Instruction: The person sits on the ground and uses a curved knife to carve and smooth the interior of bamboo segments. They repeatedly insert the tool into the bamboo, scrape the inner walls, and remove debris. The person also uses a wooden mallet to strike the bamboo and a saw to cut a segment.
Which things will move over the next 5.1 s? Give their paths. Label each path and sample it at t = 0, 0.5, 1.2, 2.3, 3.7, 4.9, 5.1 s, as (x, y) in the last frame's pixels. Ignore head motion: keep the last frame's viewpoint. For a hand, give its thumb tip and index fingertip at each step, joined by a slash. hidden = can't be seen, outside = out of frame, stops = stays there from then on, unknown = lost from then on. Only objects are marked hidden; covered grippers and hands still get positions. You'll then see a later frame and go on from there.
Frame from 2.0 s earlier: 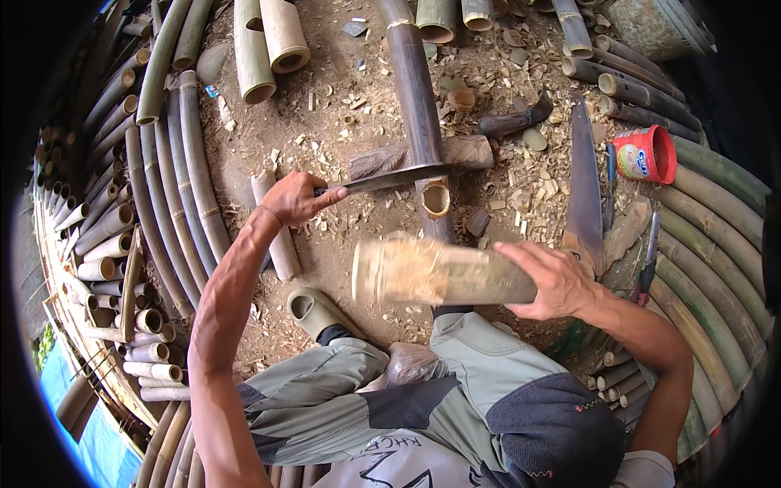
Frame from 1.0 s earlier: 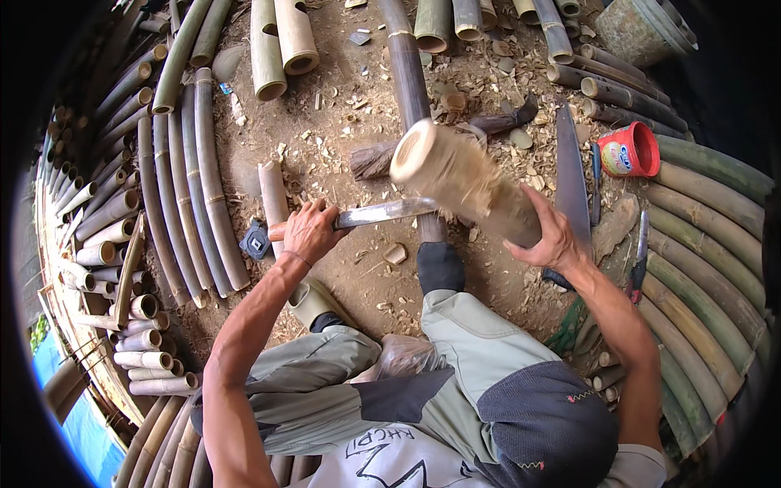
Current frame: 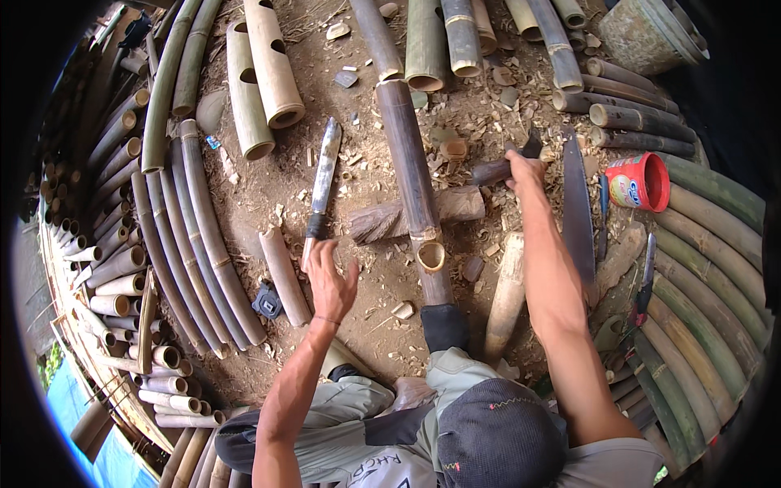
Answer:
curved carving knife with dark handle: (509, 166) (461, 268) (430, 284) (396, 295) (408, 298) (415, 277) (460, 263)
left hand: (353, 260)/(335, 241) (460, 296)/(500, 297) (443, 289)/(437, 312) (388, 329)/(375, 317) (379, 334)/(383, 314) (396, 307)/(378, 304) (457, 341)/(421, 318)
right hand: (507, 151)/(527, 164) (498, 299)/(485, 269) (438, 317)/(442, 294) (391, 284)/(385, 307) (421, 294)/(408, 301) (412, 288)/(400, 291) (459, 286)/(447, 283)

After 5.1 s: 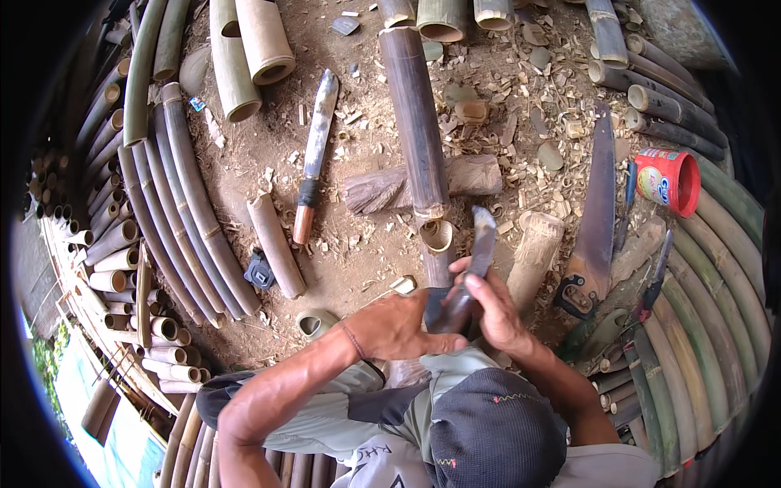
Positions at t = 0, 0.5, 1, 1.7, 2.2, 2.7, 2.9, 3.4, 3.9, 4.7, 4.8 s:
curved carving knife with dark handle: (473, 268) (469, 249) (467, 249) (431, 276) (479, 278) (437, 282) (437, 281) (455, 241) (472, 276) (448, 242) (451, 246)
left hand: (459, 341)/(422, 304) (471, 241)/(484, 265) (450, 235)/(477, 231) (433, 261)/(419, 278) (470, 259)/(494, 256) (439, 259)/(426, 285) (439, 257)/(428, 277) (445, 231)/(463, 228) (479, 344)/(466, 295) (416, 227)/(405, 227) (427, 222)/(414, 223)
right hand: (467, 279)/(454, 270) (489, 267)/(485, 244) (488, 247)/(489, 241) (422, 294)/(435, 278) (506, 286)/(493, 264) (432, 303)/(436, 271) (434, 301)/(438, 269) (473, 252)/(471, 246) (461, 272)/(463, 278) (460, 226)/(437, 221) (461, 226)/(439, 220)

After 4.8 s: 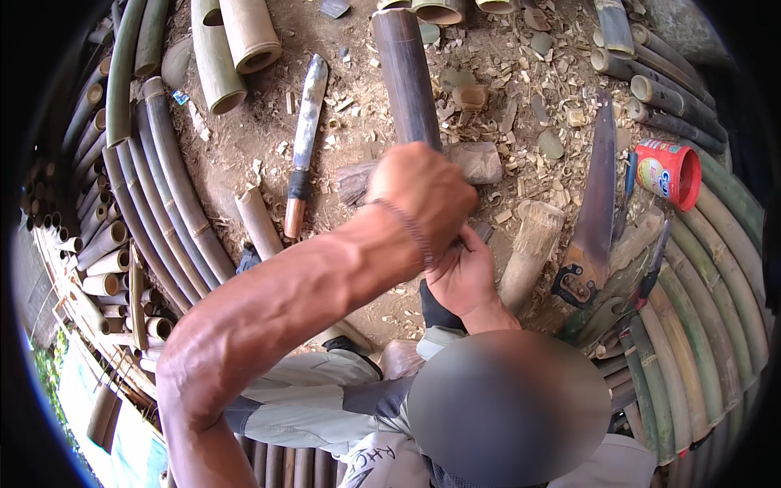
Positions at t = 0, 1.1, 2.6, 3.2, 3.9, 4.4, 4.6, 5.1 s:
curved carving knife with dark handle: (454, 238) (453, 276) (483, 265) (449, 278) (476, 270) (465, 274) (453, 279) (428, 273)
left hand: (430, 214)/(416, 215) (452, 314)/(436, 292) (490, 270)/(504, 264) (448, 263)/(439, 287) (470, 247)/(491, 248) (460, 256)/(479, 259) (447, 259)/(461, 275) (434, 243)/(414, 269)
right hand: (463, 216)/(441, 210) (448, 256)/(444, 268) (504, 276)/(494, 247) (444, 297)/(446, 271) (500, 289)/(490, 256) (482, 294)/(478, 274) (458, 300)/(457, 272) (420, 294)/(430, 258)

